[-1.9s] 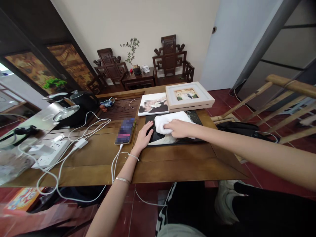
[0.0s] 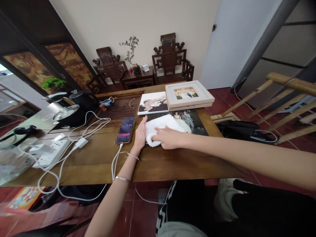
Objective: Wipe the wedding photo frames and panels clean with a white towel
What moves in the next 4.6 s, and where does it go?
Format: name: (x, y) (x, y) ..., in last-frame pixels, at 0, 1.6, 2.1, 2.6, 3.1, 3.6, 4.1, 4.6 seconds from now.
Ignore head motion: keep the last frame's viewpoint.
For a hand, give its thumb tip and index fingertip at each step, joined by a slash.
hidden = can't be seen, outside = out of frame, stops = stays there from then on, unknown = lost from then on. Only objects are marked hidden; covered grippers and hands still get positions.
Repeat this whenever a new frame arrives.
white towel: (163, 127) hidden (199, 116) (200, 132) (188, 112) (197, 123) (199, 130) (187, 113)
left hand: (145, 124)/(148, 116) (152, 129)/(155, 123) stops

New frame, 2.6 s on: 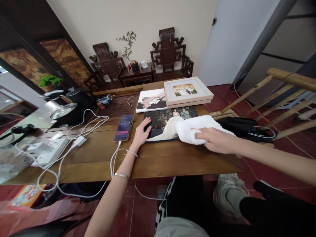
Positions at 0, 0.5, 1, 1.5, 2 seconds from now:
white towel: (198, 129) (186, 110) (195, 120) (197, 127) (185, 110)
right hand: (209, 142)/(201, 145) (191, 115)/(184, 117) (201, 132)/(193, 135) (206, 139)/(199, 143) (191, 117)/(184, 119)

